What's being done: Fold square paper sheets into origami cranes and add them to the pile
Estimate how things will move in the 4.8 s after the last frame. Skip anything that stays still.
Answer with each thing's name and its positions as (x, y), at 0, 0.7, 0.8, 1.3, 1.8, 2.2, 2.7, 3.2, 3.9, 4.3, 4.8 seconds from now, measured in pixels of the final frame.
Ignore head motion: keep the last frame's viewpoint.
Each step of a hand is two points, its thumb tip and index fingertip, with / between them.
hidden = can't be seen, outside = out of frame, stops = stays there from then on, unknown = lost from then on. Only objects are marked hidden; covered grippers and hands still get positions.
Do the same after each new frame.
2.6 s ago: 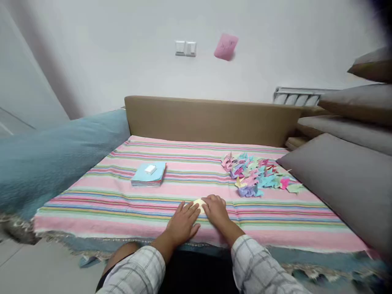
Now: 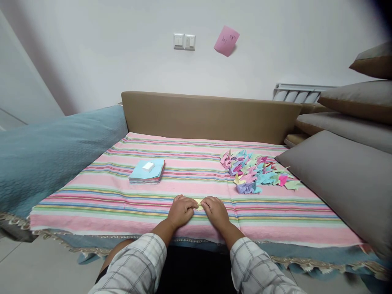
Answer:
left hand: (190, 209)/(198, 210) (197, 207)/(198, 207) (197, 206)/(198, 206) (195, 205)/(197, 201) (190, 208)/(198, 208) (193, 200)/(195, 199) (195, 201)/(198, 198) (198, 197)/(198, 195) (192, 207)/(197, 194) (194, 209)/(198, 213) (197, 215)/(198, 214)
right hand: (203, 203)/(201, 206) (201, 207)/(200, 209) (202, 206)/(201, 209) (203, 205)/(201, 201) (207, 209)/(198, 207) (207, 211)/(199, 207) (197, 212)/(198, 206) (203, 197)/(199, 197) (203, 200)/(205, 199) (205, 205)/(201, 206) (205, 212)/(200, 212)

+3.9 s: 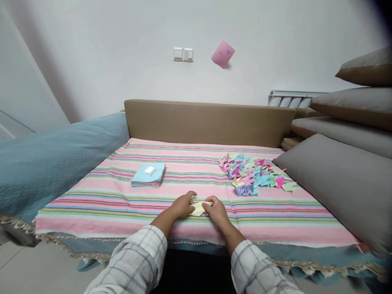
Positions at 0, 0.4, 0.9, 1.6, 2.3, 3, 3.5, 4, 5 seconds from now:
left hand: (192, 209)/(197, 197) (194, 212)/(198, 215) (197, 218)/(198, 216) (197, 218)/(200, 213) (196, 212)/(196, 216) (195, 212)/(194, 212) (195, 212)/(193, 212) (196, 210)/(198, 211) (196, 214)/(200, 213)
right hand: (203, 202)/(205, 201) (205, 208)/(201, 209) (205, 215)/(200, 215) (202, 216)/(199, 214) (202, 210)/(201, 214) (202, 210)/(199, 208) (200, 207)/(201, 209) (200, 209)/(199, 210) (201, 218)/(196, 211)

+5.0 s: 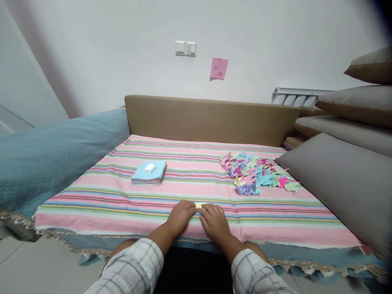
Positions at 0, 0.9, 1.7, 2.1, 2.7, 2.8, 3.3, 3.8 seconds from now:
left hand: (196, 212)/(201, 211) (191, 216)/(196, 212) (187, 209)/(195, 204) (192, 211)/(199, 210) (191, 213)/(199, 207) (192, 214)/(199, 208) (193, 217)/(198, 209) (194, 211)/(197, 210)
right hand: (202, 216)/(197, 209) (196, 220)/(194, 206) (193, 223)/(193, 208) (196, 219)/(197, 207) (205, 211)/(197, 208) (203, 211)/(196, 207) stops

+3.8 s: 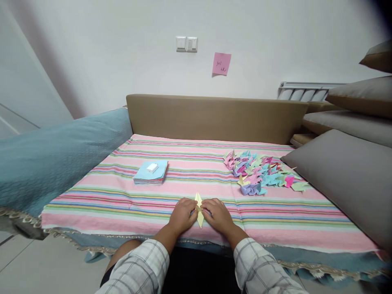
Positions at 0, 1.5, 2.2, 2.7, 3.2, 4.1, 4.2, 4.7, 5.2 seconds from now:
left hand: (197, 211)/(200, 210) (197, 205)/(198, 207) (198, 205)/(198, 206) (197, 206)/(198, 202) (196, 206)/(198, 205) (192, 209)/(199, 207) (192, 209)/(199, 207) (195, 203)/(197, 207) (196, 204)/(196, 207)
right hand: (203, 211)/(201, 208) (203, 204)/(204, 202) (201, 205)/(200, 200) (204, 203)/(202, 202) (204, 205)/(201, 201) (204, 204)/(202, 198) (204, 204)/(201, 200) (199, 203)/(198, 198) (199, 206)/(195, 204)

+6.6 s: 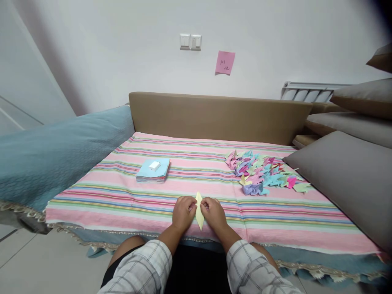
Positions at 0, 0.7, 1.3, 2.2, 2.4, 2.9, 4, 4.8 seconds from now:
pale yellow origami paper: (199, 211) (200, 210) (199, 200) stops
left hand: (194, 206)/(197, 204) (195, 216)/(200, 208) (198, 206)/(199, 209) (197, 205)/(200, 202) (197, 205)/(199, 202) (197, 205)/(199, 202) (197, 207)/(197, 207) (195, 208)/(199, 201)
right hand: (203, 205)/(201, 206) (207, 212)/(199, 207) (202, 206)/(201, 209) (202, 204)/(200, 197) stops

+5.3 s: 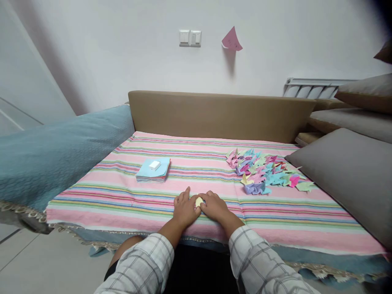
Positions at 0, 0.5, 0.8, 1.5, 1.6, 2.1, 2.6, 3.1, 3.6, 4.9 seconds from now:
pale yellow origami paper: (199, 201) (198, 199) (200, 199) (201, 156) (201, 153) (202, 153) (202, 153) (205, 152) stops
left hand: (197, 207)/(199, 196) (196, 207)/(197, 197) (196, 206)/(198, 196) (203, 159)/(196, 158) (203, 157)/(197, 157) (203, 156)/(197, 158) (202, 157)/(198, 158) (204, 156)/(201, 157) stops
right hand: (203, 204)/(198, 195) (203, 204)/(200, 198) (204, 204)/(203, 198) (204, 156)/(207, 156) (205, 154)/(207, 155) (206, 154)/(207, 154) (203, 157)/(202, 158) (206, 154)/(205, 158) stops

